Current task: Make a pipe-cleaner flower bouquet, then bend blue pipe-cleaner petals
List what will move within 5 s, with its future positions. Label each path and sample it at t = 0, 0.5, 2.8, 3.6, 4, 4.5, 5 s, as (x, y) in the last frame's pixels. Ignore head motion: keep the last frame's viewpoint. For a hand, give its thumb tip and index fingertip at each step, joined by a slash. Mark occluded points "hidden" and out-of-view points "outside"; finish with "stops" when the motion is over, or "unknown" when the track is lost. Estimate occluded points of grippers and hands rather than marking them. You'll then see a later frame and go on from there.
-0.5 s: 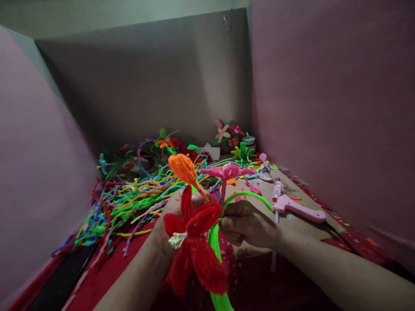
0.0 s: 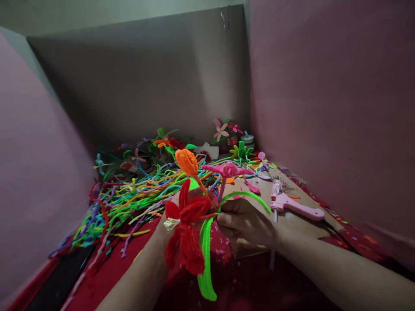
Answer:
pipe-cleaner bouquet with red, orange and pink flowers: (204, 203) (213, 181) (212, 189) (212, 204) (210, 200) (210, 202) (214, 200)
left hand: (207, 198)/(205, 200) (212, 198)/(210, 190) (207, 201)/(207, 205) (209, 203)/(213, 206) (205, 201)/(210, 200) (208, 201)/(211, 206) (208, 202)/(211, 209)
right hand: (216, 216)/(230, 226) (219, 204)/(223, 209) (220, 182)/(212, 176) (209, 199)/(207, 196) (209, 190)/(207, 197) (204, 196)/(199, 193) (209, 195)/(204, 188)

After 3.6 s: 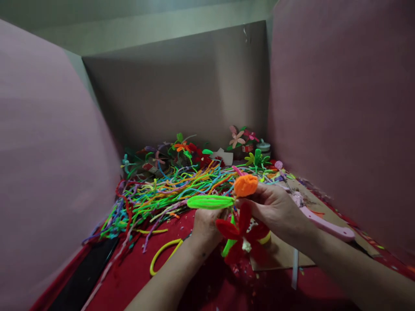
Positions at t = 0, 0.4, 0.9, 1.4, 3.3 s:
pipe-cleaner bouquet with red, orange and pink flowers: (238, 210) (235, 206) (235, 208) (237, 206) (215, 133)
left hand: (227, 209)/(231, 212) (224, 206)/(228, 205) (226, 206)/(229, 212) (227, 207)/(229, 215) (236, 234)/(240, 231)
right hand: (235, 205)/(232, 202) (234, 196)/(232, 202) (230, 201)/(224, 198) (233, 201)/(228, 194) (215, 127)/(219, 126)

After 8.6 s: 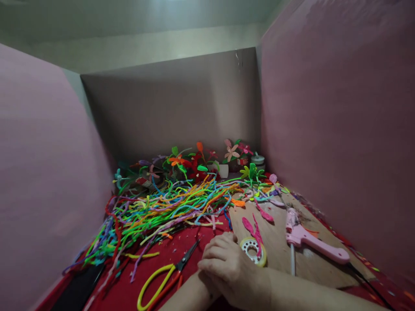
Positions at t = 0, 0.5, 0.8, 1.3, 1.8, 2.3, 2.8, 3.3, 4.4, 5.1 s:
pink pipe-cleaner petal piece: (253, 232) (253, 232) (253, 232) (253, 232) (253, 232) (246, 217) (241, 207) (246, 208) stops
right hand: (209, 276)/(196, 274) (210, 279)/(197, 276) (218, 262)/(203, 256) (246, 199)/(237, 195) (249, 207)/(241, 208) (250, 217)/(247, 213) (240, 205)/(235, 200) (205, 282)/(204, 282) outside outside

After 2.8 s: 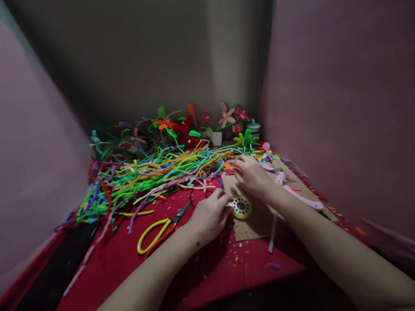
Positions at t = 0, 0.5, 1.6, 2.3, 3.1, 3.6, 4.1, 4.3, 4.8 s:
light blue pipe cleaner: hidden hidden hidden hidden (204, 172) (204, 172) (204, 172) (204, 172) (219, 141)
left hand: (230, 207)/(235, 204) (179, 175)/(180, 177) (175, 167)/(176, 168) (182, 175)/(182, 177) (186, 183)/(191, 177) (187, 175)/(188, 162) (189, 181)/(196, 173) stops
right hand: (232, 169)/(227, 165) (197, 231)/(196, 231) (196, 260)/(197, 256) (192, 259)/(197, 255) (190, 258)/(196, 255) (192, 251)/(189, 246) (220, 147)/(214, 148) (220, 160)/(215, 161) (229, 137)/(227, 139)

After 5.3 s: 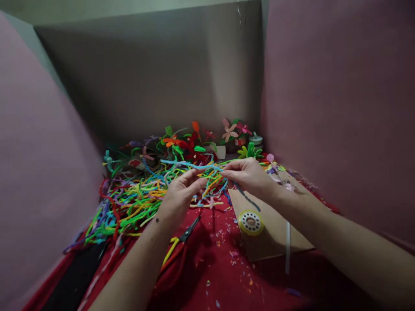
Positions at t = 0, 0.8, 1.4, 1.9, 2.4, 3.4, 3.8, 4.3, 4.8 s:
light blue pipe cleaner: (213, 168) (228, 188) (220, 200) (219, 201) (198, 190) (193, 190) (197, 187) (204, 192) (207, 195)
left hand: (205, 179)/(206, 174) (214, 194)/(208, 196) (219, 197)/(216, 198) (225, 202)/(223, 200) (215, 192)/(211, 194) (218, 197)/(218, 198) (217, 197)/(211, 207) (216, 196)/(205, 204) (219, 200)/(214, 204)
right hand: (220, 174)/(221, 180) (222, 190)/(216, 188) (216, 202)/(222, 212) (224, 215)/(223, 221) (218, 204)/(217, 204) (218, 207)/(221, 203) (216, 212)/(217, 207) (216, 208)/(216, 212) (218, 207)/(218, 212)

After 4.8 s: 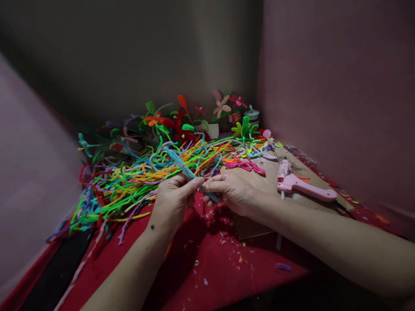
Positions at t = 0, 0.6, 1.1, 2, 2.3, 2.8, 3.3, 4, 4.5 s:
light blue pipe cleaner: (191, 175) (197, 175) (201, 182) (199, 183) (195, 181) (194, 184) (203, 191) (208, 201) (209, 202)
left hand: (204, 180)/(200, 185) (203, 183)/(205, 187) (201, 191)/(199, 198) (202, 190)/(200, 199) (197, 183)/(192, 194) (194, 185)/(188, 195) (199, 188)/(195, 198) (203, 185)/(204, 192) (205, 184)/(203, 191)
right hand: (204, 188)/(204, 194) (208, 184)/(209, 189) (207, 192)/(211, 200) (207, 191)/(207, 199) (202, 188)/(204, 194) (203, 185)/(199, 188) (202, 191)/(206, 203) (200, 196)/(204, 201) (200, 201)/(204, 205)

